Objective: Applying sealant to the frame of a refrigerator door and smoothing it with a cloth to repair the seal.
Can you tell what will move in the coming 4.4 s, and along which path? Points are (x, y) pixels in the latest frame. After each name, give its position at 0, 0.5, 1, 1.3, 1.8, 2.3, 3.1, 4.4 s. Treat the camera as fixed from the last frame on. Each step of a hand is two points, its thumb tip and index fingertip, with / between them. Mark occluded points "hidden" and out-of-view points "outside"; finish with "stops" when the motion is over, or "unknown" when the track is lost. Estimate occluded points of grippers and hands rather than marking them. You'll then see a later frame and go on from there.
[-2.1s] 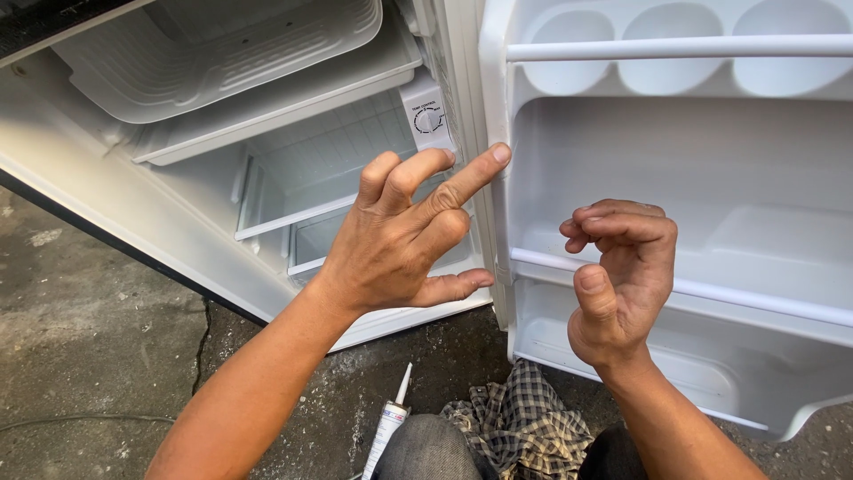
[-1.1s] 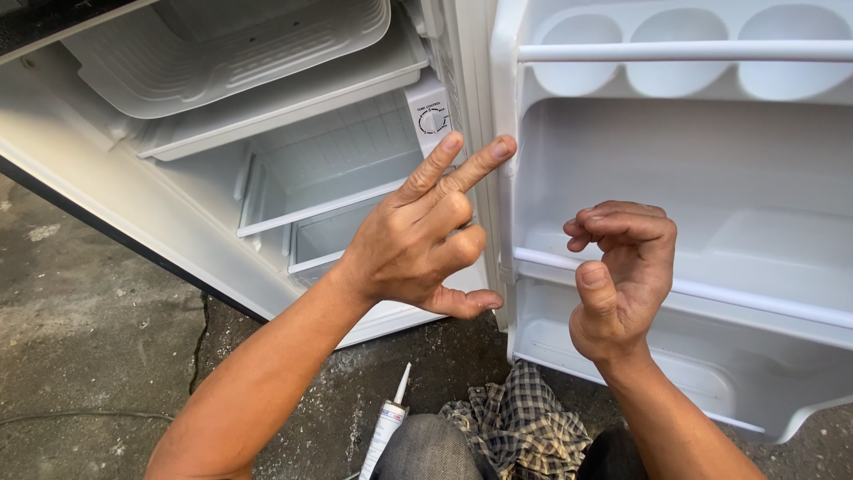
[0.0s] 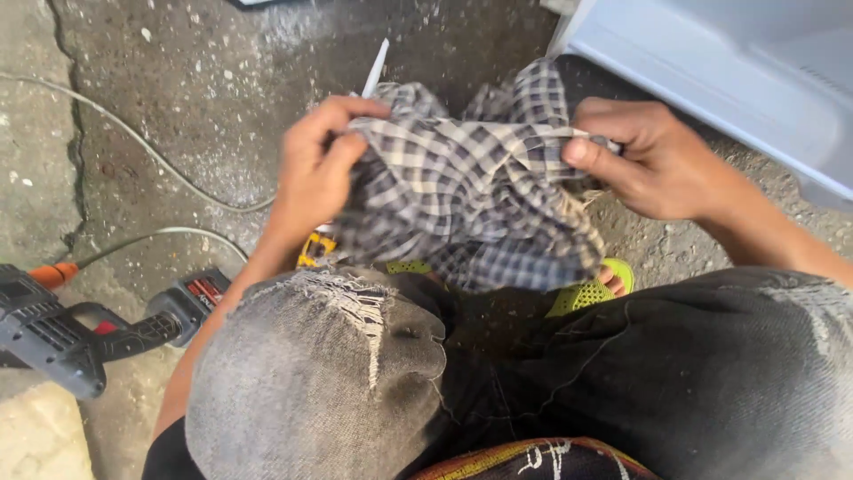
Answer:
checkered cloth: (467, 187) (415, 107) (451, 91) hidden hidden hidden hidden hidden
left hand: (360, 142)/(359, 143) outside unknown
right hand: (561, 162)/(566, 179) outside outside unknown

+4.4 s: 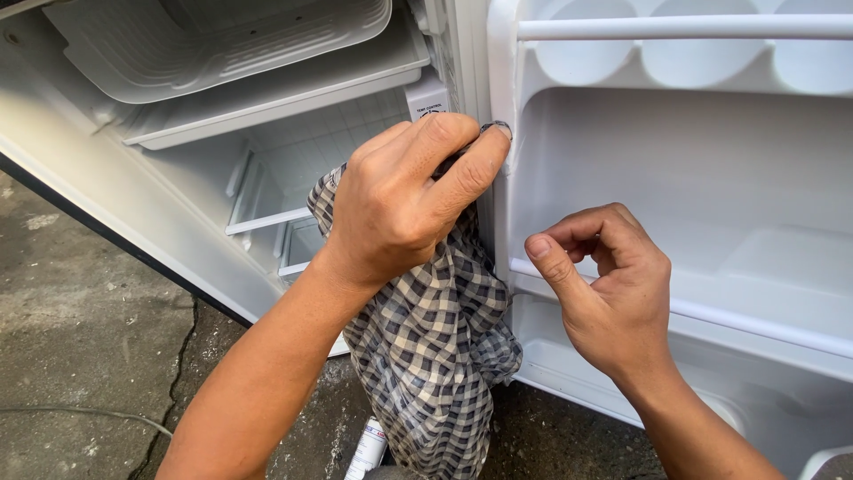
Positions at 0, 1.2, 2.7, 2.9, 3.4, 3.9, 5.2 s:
checkered cloth: (429, 353) (440, 360) (427, 353) (424, 359) (427, 345) (430, 345) (464, 414)
left hand: (488, 154)/(502, 138) (475, 219)/(482, 206) (480, 207)/(498, 192) (465, 212)/(468, 200) (482, 152)/(475, 147) (491, 161)/(467, 161) (453, 302)/(434, 243)
right hand: (534, 247)/(547, 251) (541, 248)/(552, 253) (535, 244)/(549, 250) (537, 244)/(551, 251) (531, 243)/(543, 249) (526, 243)/(541, 250) (610, 339)/(605, 253)

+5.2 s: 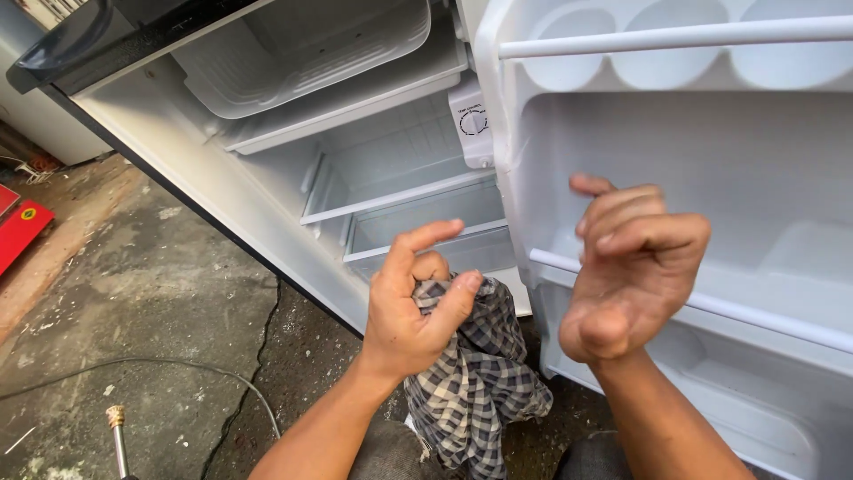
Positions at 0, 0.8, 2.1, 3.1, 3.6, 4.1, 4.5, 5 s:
checkered cloth: (473, 380) (466, 407) (464, 400) (436, 331) (492, 400) (500, 398) (514, 387) (513, 421)
left hand: (471, 280)/(456, 224) (481, 315)/(475, 270) (482, 315)/(479, 275) (352, 165)/(432, 188) (435, 352)/(392, 322) outside (330, 408)/(299, 414) (509, 292)/(455, 263)
right hand: (591, 317)/(609, 238) (469, 373)/(505, 276) (513, 417)/(536, 306) (413, 351)/(481, 230) (467, 328)/(463, 308) (474, 333)/(477, 315) (479, 335)/(474, 314) (482, 339)/(490, 316)

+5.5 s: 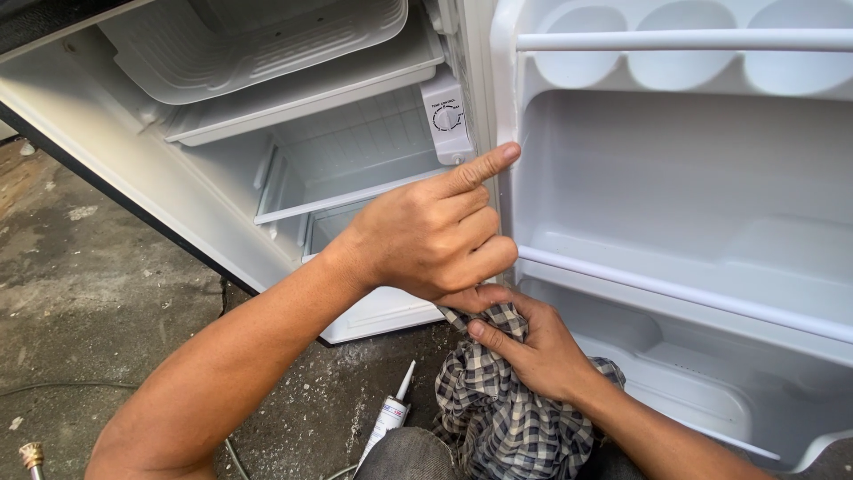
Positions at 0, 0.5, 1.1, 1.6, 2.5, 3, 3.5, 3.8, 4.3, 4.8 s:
checkered cloth: (513, 407) (513, 404) (514, 403) (511, 395) (510, 393) (521, 410) (538, 425) (526, 432) (505, 437) (468, 418)
caulking gun with white sealant tube: (388, 421) (388, 421) (388, 421) (388, 421) (388, 421) (388, 421) (388, 421) (388, 421) (388, 421) (373, 447)
left hand: (525, 283)/(468, 257) (530, 269)/(474, 251) (540, 269)/(482, 247) (466, 237)/(452, 229) (440, 184)/(424, 147) (523, 98)/outside (487, 67)/(471, 30) (406, 255)/(411, 241) (328, 397)/(337, 415) outside
right hand: (474, 329)/(472, 311) (474, 326)/(480, 317) (473, 324)/(485, 325) (476, 323)/(479, 319) (469, 326)/(502, 353) (464, 363)/(454, 351) (467, 370)/(463, 360) (467, 364)/(472, 388) (484, 355)/(487, 388) (498, 405)/(500, 388)

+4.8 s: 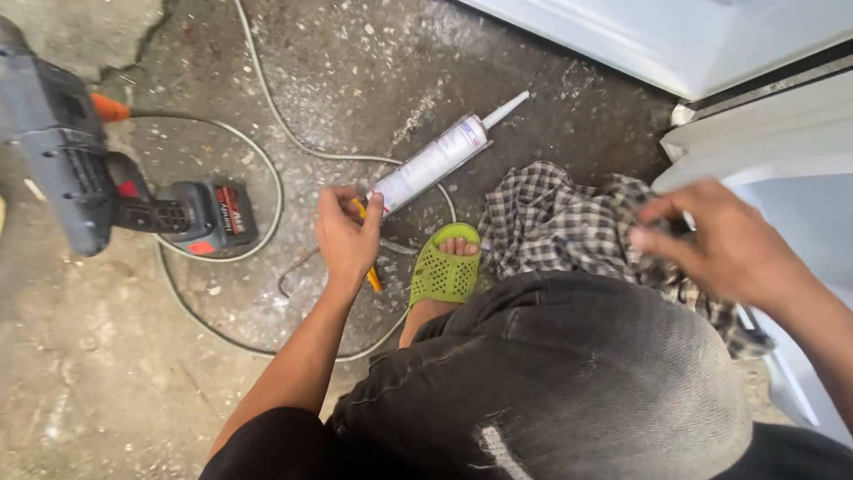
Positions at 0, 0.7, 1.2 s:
caulking gun with white sealant tube: (420, 171) (421, 195) (419, 185)
left hand: (378, 197)/(353, 195) (399, 255)/(355, 277) (400, 255)/(378, 271)
right hand: (642, 247)/(651, 224) (649, 44)/(598, 96) (596, 78)/(548, 88)

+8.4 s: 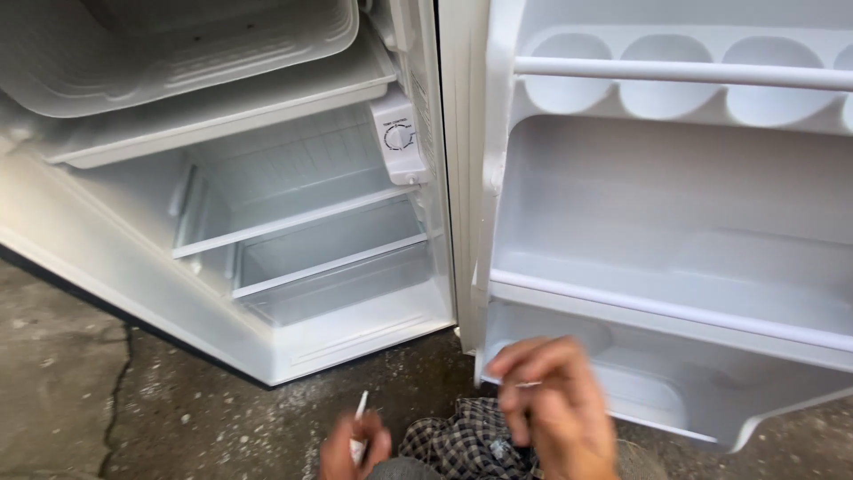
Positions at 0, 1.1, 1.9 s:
left hand: (373, 413)/(360, 384) (467, 325)/(461, 255) (454, 342)/(457, 272)
right hand: (538, 388)/(527, 373) (504, 380)/(507, 377) (506, 372)/(510, 378)

